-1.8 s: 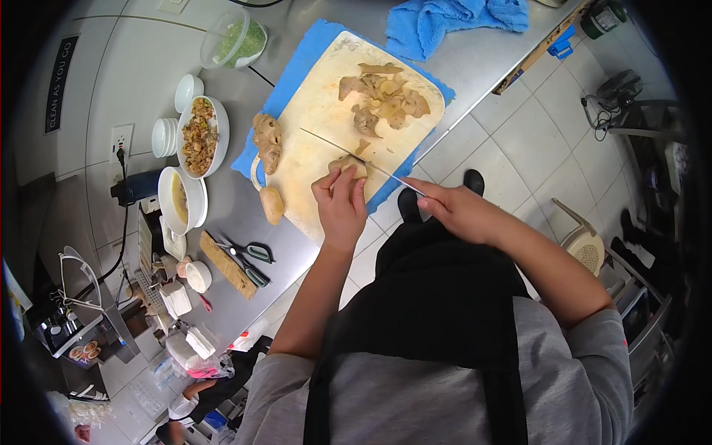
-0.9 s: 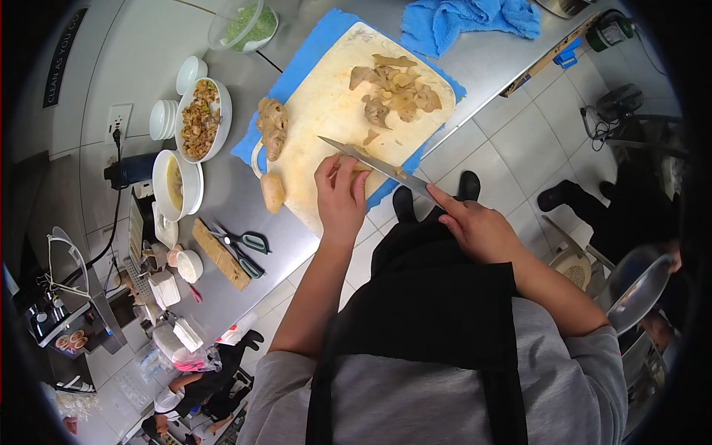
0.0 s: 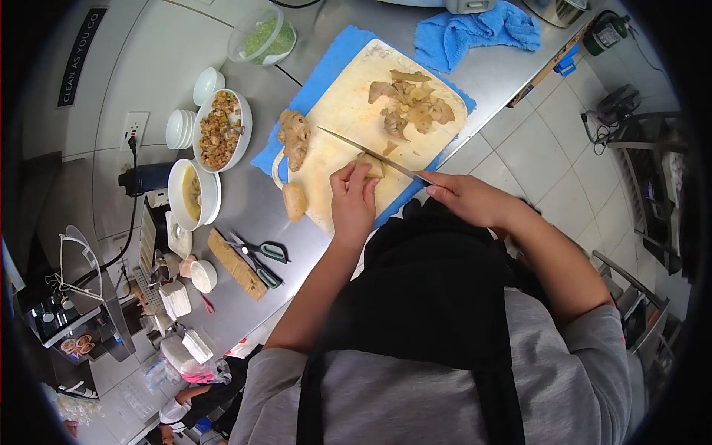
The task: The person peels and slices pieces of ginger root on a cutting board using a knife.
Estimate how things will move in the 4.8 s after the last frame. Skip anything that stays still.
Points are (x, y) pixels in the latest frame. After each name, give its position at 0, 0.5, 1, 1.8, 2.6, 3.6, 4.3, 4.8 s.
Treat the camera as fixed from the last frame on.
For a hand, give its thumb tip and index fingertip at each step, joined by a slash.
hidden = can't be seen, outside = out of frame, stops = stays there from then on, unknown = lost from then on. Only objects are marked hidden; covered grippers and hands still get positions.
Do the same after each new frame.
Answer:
long knife with orange handle: (409, 174) (426, 191) (424, 189) (426, 205) (432, 195) (443, 190) (440, 203) (434, 192)
left hand: (371, 181)/(366, 166) (373, 183)/(369, 168) (375, 187)/(364, 172) (382, 186)/(366, 170) (384, 186)/(366, 170) (368, 160)/(360, 150) stops
right hand: (428, 189)/(415, 171) (444, 198)/(431, 195) (447, 220)/(437, 192) (455, 244)/(448, 210) (446, 211)/(433, 191) (468, 221)/(457, 193) (459, 238)/(453, 209) (461, 224)/(449, 201)

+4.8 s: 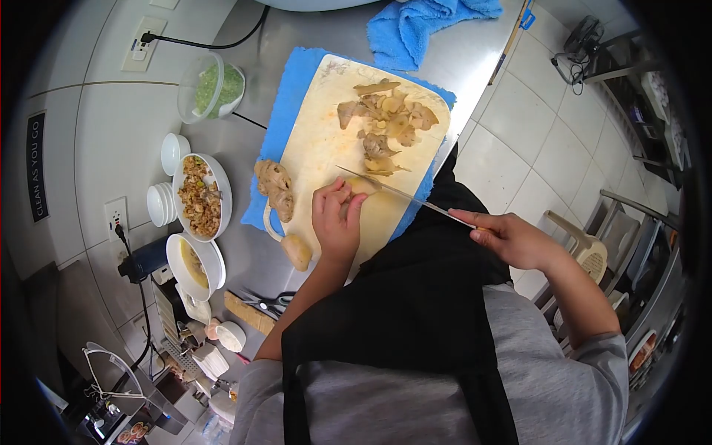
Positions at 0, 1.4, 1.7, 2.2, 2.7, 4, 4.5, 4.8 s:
long knife with orange handle: (436, 208) (454, 220) (456, 222) (448, 220) (420, 207) (435, 223) (428, 219) (424, 215)
partly peeled ginger piece: (358, 187) (361, 199) (362, 199) (362, 200) (363, 200) (362, 213) stops
left hand: (363, 195)/(351, 187) (366, 211)/(355, 203) (366, 209)/(355, 201) (366, 209)/(358, 199) (366, 210)/(358, 201) (371, 218)/(361, 206) stops
right hand: (473, 235)/(454, 213) (490, 249)/(476, 224) (491, 251)/(478, 226) (483, 249)/(469, 224) (459, 230)/(441, 206) (479, 252)/(462, 228) (473, 244)/(453, 224) (465, 234)/(445, 219)

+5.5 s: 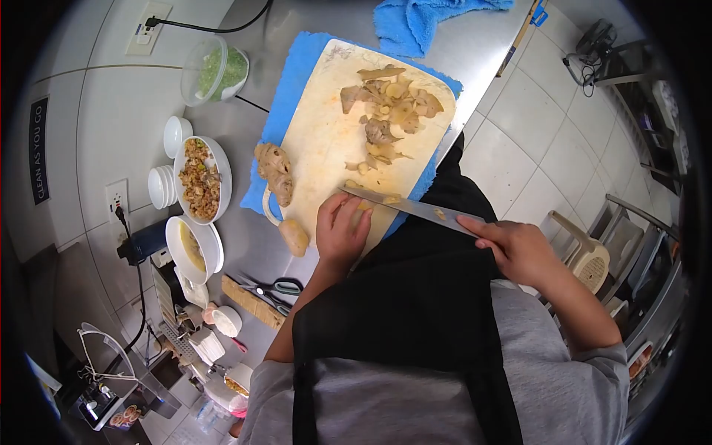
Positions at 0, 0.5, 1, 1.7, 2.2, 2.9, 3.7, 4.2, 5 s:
long knife with orange handle: (438, 216) (446, 224) (436, 219) (445, 217) (437, 211) (421, 200) (443, 231) (433, 226) (407, 213)
left hand: (367, 211)/(358, 197) (368, 210)/(359, 197) (367, 211)/(358, 196) (368, 212)/(359, 198) (366, 212)/(357, 198) (365, 211)/(356, 201) (371, 217)/(365, 214) stops
right hand: (480, 245)/(463, 223) (502, 260)/(472, 231) (479, 249)/(460, 222) (492, 248)/(476, 220) (480, 241)/(461, 215) (454, 216)/(438, 205) (485, 265)/(471, 239) (477, 257)/(459, 233) (445, 240)/(426, 214)

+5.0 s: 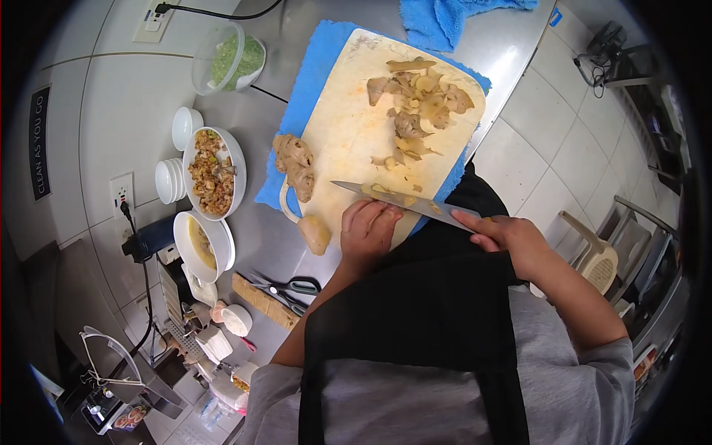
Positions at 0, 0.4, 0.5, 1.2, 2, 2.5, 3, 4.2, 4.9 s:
long knife with orange handle: (436, 211) (446, 210) (449, 209) (464, 163) (553, 210) (440, 193) (440, 204) (426, 193) (434, 198)
partly peeled ginger piece: (385, 205) (389, 200) (390, 199) (392, 189) (391, 190) (393, 181) (395, 185) (392, 186) (389, 189)
left hand: (397, 213)/(392, 212) (396, 213)/(393, 209) (397, 214)/(393, 210) (408, 202)/(399, 185) (395, 199)/(373, 181) (402, 197)/(389, 183) (406, 196)/(393, 181) (403, 196)/(394, 186) (402, 207)/(391, 196)
right hand: (475, 239)/(456, 212) (479, 228)/(458, 209) (483, 227)/(462, 208) (492, 165)/(482, 174) (568, 239)/(570, 249) (464, 221)/(449, 186) (480, 242)/(458, 204) (466, 229)/(437, 192) (467, 225)/(444, 194)

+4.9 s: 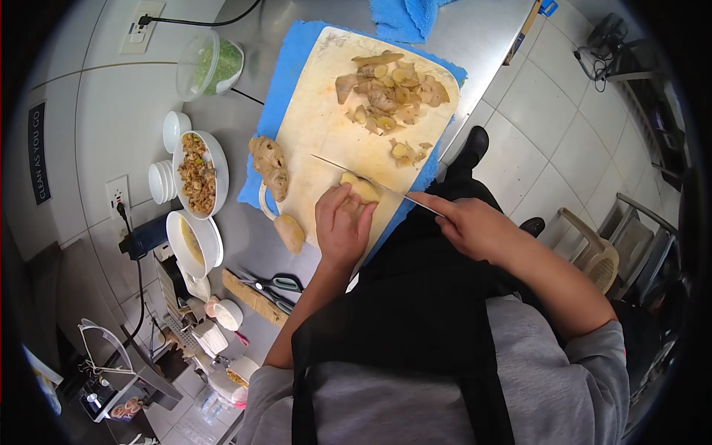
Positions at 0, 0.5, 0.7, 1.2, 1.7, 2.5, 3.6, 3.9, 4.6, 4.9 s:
long knife with orange handle: (405, 197) (427, 222) (427, 221) (413, 214) (421, 204) (418, 207) (428, 207) (420, 212) (427, 229) (416, 216)
partly peeled ginger piece: (359, 188) (357, 199) (358, 198) (357, 199) (358, 191) (355, 201) (351, 202) (349, 207) (346, 218) (346, 210)
left hand: (374, 206)/(360, 195) (369, 206)/(356, 199) (367, 206)/(356, 199) (369, 206)/(359, 198) (371, 206)/(358, 195) (368, 208)/(357, 201) (365, 220)/(350, 207) (368, 221)/(347, 205) (360, 217)/(343, 211) (362, 216)/(344, 213)
right hand: (440, 224)/(415, 192) (470, 253)/(436, 219) (468, 253)/(434, 219) (452, 243)/(413, 208) (462, 238)/(431, 202) (480, 236)/(432, 201) (448, 224)/(423, 207) (439, 237)/(425, 209) (449, 254)/(437, 223) (435, 243)/(423, 210)

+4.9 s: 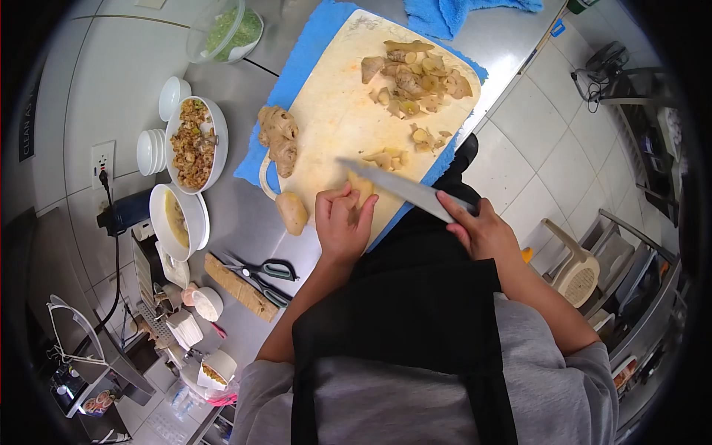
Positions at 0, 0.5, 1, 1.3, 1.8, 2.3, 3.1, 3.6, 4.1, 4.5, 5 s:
long knife with orange handle: (432, 201) (437, 212) (437, 212) (429, 209) (429, 199) (441, 222) (431, 214) (424, 208) (427, 211) (426, 203) (451, 215)
left hand: (373, 199)/(357, 193) (369, 196)/(356, 185) (369, 195)/(359, 187) (369, 196)/(359, 187) (367, 195)/(359, 190) (362, 196)/(354, 188) (368, 194)/(358, 185) (365, 193)/(352, 186) (357, 191)/(345, 190) (361, 193)/(350, 182) (363, 194)/(356, 179)
right hand: (448, 231)/(440, 195) (458, 242)/(448, 208) (462, 239)/(450, 208) (456, 238)/(445, 205) (438, 198)/(432, 202) (462, 248)/(453, 218) (451, 241)/(445, 209) (452, 232)/(440, 205) (445, 240)/(438, 204) (449, 229)/(438, 199) (481, 240)/(468, 212)

